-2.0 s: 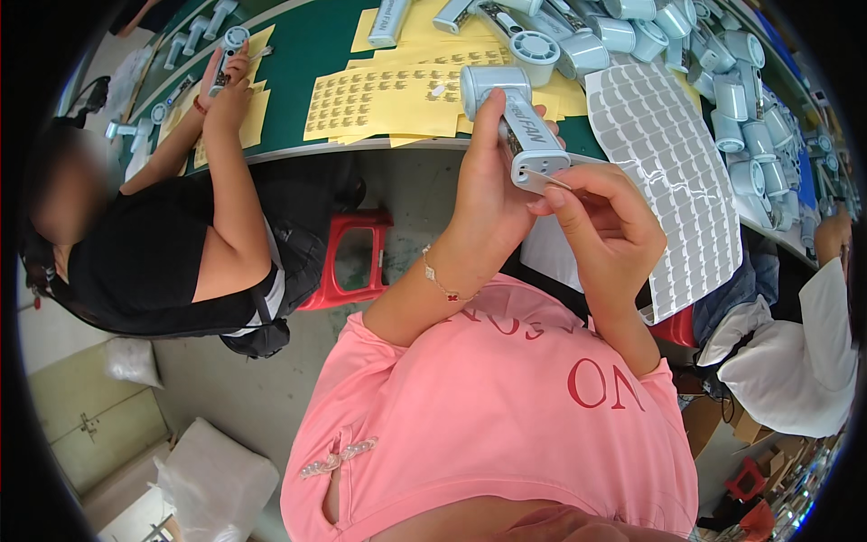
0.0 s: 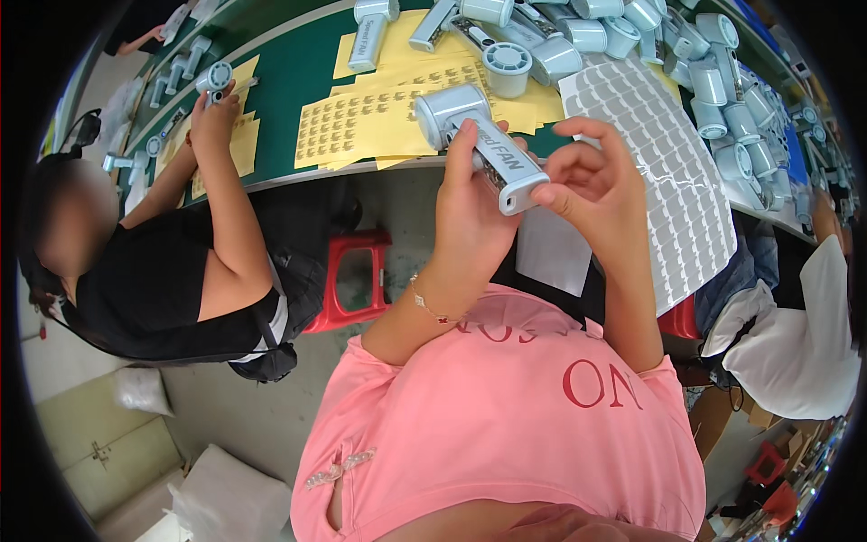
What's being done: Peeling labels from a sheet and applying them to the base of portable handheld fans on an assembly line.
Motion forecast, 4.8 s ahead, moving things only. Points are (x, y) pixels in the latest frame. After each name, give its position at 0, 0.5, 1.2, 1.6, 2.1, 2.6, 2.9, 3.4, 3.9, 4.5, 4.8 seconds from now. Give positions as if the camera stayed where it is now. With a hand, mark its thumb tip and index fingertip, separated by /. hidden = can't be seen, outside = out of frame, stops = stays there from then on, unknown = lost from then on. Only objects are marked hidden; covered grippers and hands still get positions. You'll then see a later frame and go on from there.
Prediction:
light blue handheld fan: (477, 142) (382, 85) (379, 44) (388, 45) (383, 55) stops
light blue handheld fan: hidden outside outside outside outside (463, 83) (439, 95) (358, 143) (451, 144) (433, 147) (433, 142)
left hand: (457, 124)/(509, 129) (407, 94)/(400, 101) (403, 61)/(356, 59) (411, 55)/(369, 58) (410, 36)/(448, 36) (488, 108)/(461, 62) (433, 143)/(395, 109) (345, 137)/(398, 121) (442, 136)/(483, 141) (429, 139)/(472, 143) (426, 128)/(470, 133)
right hand: (530, 187)/(561, 123) (522, 146)/(511, 136) (449, 36)/(433, 35) outside outside (469, 141)/(475, 40) (447, 127)/(477, 61) (573, 144)/(572, 134) (572, 117)/(564, 110) (578, 121)/(571, 113) (580, 124)/(573, 114)

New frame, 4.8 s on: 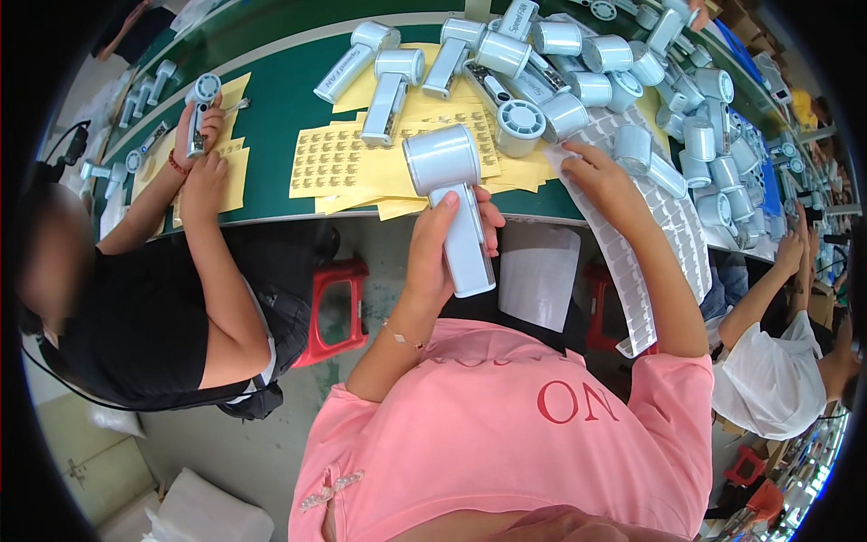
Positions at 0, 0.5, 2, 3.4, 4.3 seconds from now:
light blue handheld fan: (455, 207) (443, 159) (466, 179) (477, 193) (474, 198)
grey oval label: hidden hidden (531, 271) (515, 250) (514, 255)
left hand: (444, 188)/(483, 193) (412, 132)/(468, 138) (444, 157)/(480, 154) (460, 171)/(498, 170) (459, 173)/(503, 174)
right hand: (578, 177)/(572, 167) (613, 173)/(615, 162) (545, 275)/(546, 258) (522, 262)/(521, 247) (520, 263)/(521, 250)

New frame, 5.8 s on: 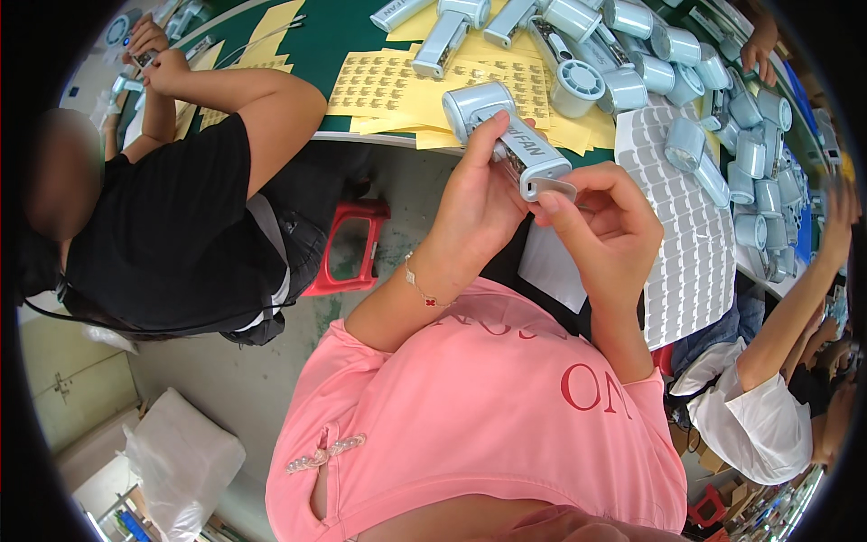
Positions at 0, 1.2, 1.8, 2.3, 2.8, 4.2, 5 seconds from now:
light blue handheld fan: (507, 137) (510, 148) (452, 97) (397, 34) (405, 53) (230, 46) (230, 46)
light blue handheld fan: hidden hidden hidden outside outside (541, 140) (396, 118)
left hand: (496, 112)/(528, 121) (497, 123)/(537, 132) (452, 80)/(475, 78) (414, 42)/(393, 29) (409, 56)/(387, 17) (535, 144)/(508, 80) (402, 128)/(434, 130)
right hand: (546, 197)/(557, 189) (549, 182)/(568, 134) (461, 190)/(484, 104) outside outside (531, 185)/(572, 116) (495, 95)/(499, 86)

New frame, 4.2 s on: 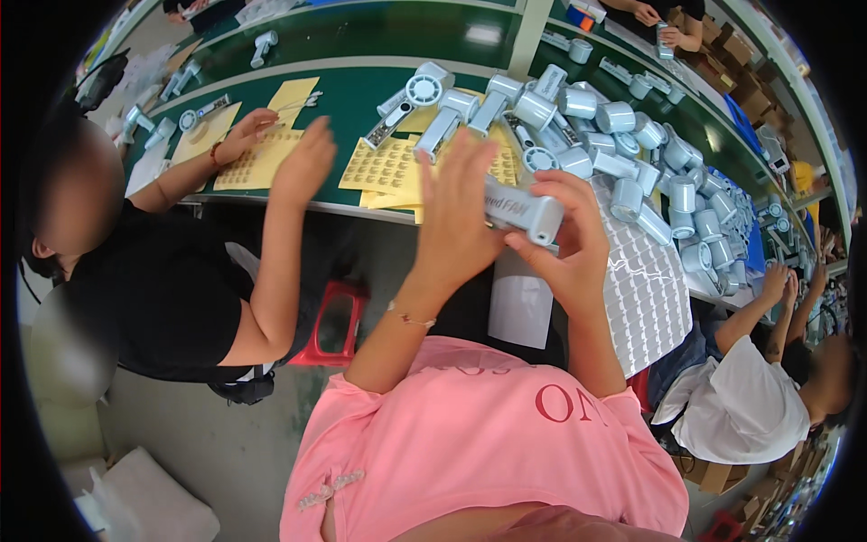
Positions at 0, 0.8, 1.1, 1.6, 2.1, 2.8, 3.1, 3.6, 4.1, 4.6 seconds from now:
light blue handheld fan: (515, 209) (399, 196) (435, 174) (435, 168) (436, 146) (466, 189) (476, 200) stops
small white sticker applicator tab: (461, 174) (461, 174) (468, 177) (482, 184) (497, 191) (499, 250) (495, 263) (498, 257) (491, 246) (482, 254)
left hand: (510, 213)/(492, 166) (409, 203)/(428, 207) (464, 184)/(444, 178) (460, 179)/(439, 177) (452, 149)/(449, 164) (426, 167)/(496, 179) (440, 176)/(509, 195) (438, 178)/(509, 192) (432, 169)/(504, 182) (439, 168)/(508, 191)
right hand: (510, 239)/(536, 188) (475, 179)/(478, 171) (465, 186)/(467, 181) (462, 184)/(465, 179) (505, 189)/(503, 189) (505, 250)/(502, 247) (500, 263)/(496, 260) (505, 257)/(500, 252) (506, 247)/(504, 241) (496, 256)/(493, 248)

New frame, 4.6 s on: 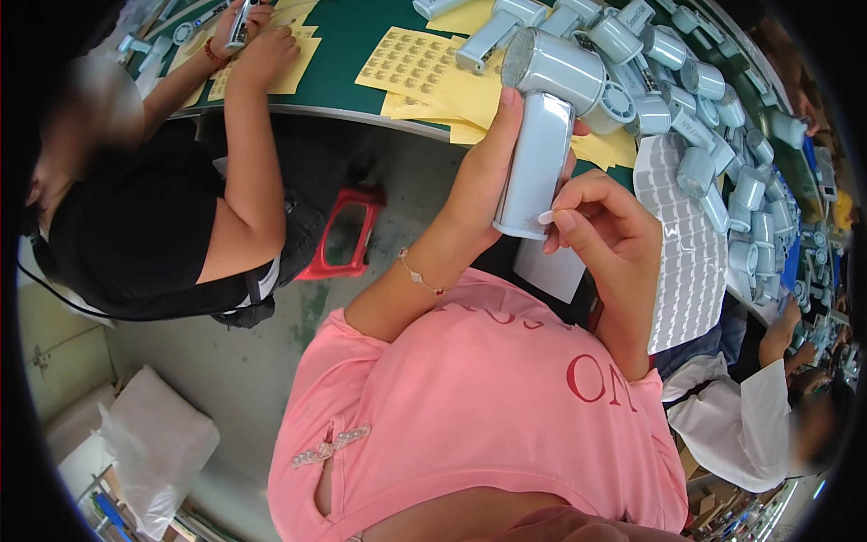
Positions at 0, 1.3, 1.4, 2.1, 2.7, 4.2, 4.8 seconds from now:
light blue handheld fan: (545, 130) (539, 131) (538, 130) outside outside stops
light blue handheld fan: (440, 5) (440, 5) (440, 5) (440, 5) outside (481, 66) (502, 73)
small white sticker applicator tab: (546, 217) (533, 214) (532, 213) (628, 160) (600, 198) (542, 81) hidden
left hand: (498, 83)/(583, 131) (488, 86)/(573, 129) (486, 86)/(571, 128) outside/(411, 1) outside (487, 45)/(504, 78) (516, 66)/(496, 89)
right hand: (558, 215)/(556, 204) (543, 215)/(548, 205) (542, 214)/(546, 204) (629, 162)/(619, 162) (606, 201)/(606, 200) (547, 85)/(550, 83) (534, 87)/(539, 84)

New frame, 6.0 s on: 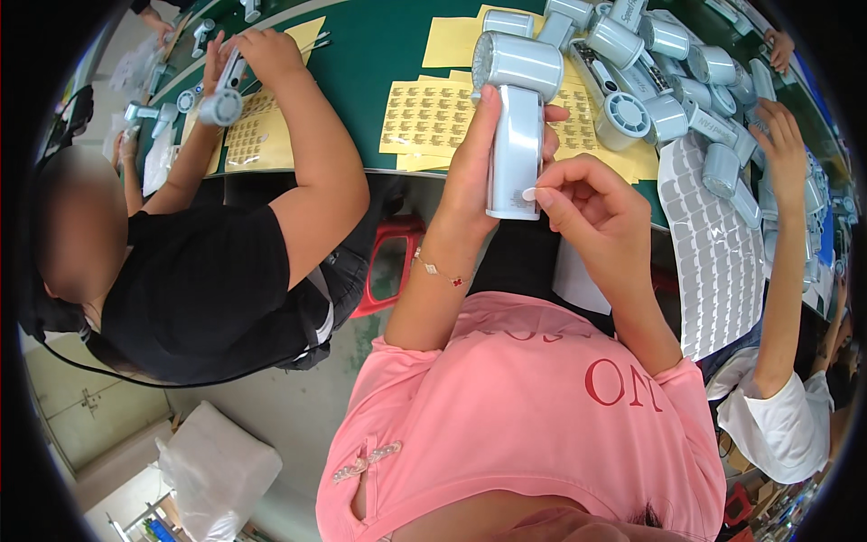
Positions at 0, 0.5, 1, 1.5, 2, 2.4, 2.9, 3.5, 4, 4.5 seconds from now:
light blue handheld fan: (518, 119) (505, 131) (426, 84) (554, 41) (538, 55) stops
light blue handheld fan: hidden hidden hidden outside outside outside outside outside (479, 41) (473, 184)
light blue handheld fan: hidden hidden hidden hidden outside outside outside outside (651, 125) (611, 150)
small white sticker applicator tab: (530, 194) (598, 211) (550, 118) (638, 143) (596, 135) (564, 131) (527, 129) (527, 129) hidden hidden
left hand: (477, 82)/(558, 109) (464, 101)/(554, 127) (444, 78)/(442, 94) (583, 74)/(531, 52) (535, 47)/(490, 22) outside outside outside (424, 26)/(494, 29) (440, 154)/(488, 149)
right hand: (540, 198)/(542, 187) (569, 205)/(583, 196) (569, 115)/(573, 109) (642, 150)/(647, 142) (533, 114)/(534, 109) (533, 134)/(537, 120) unknown

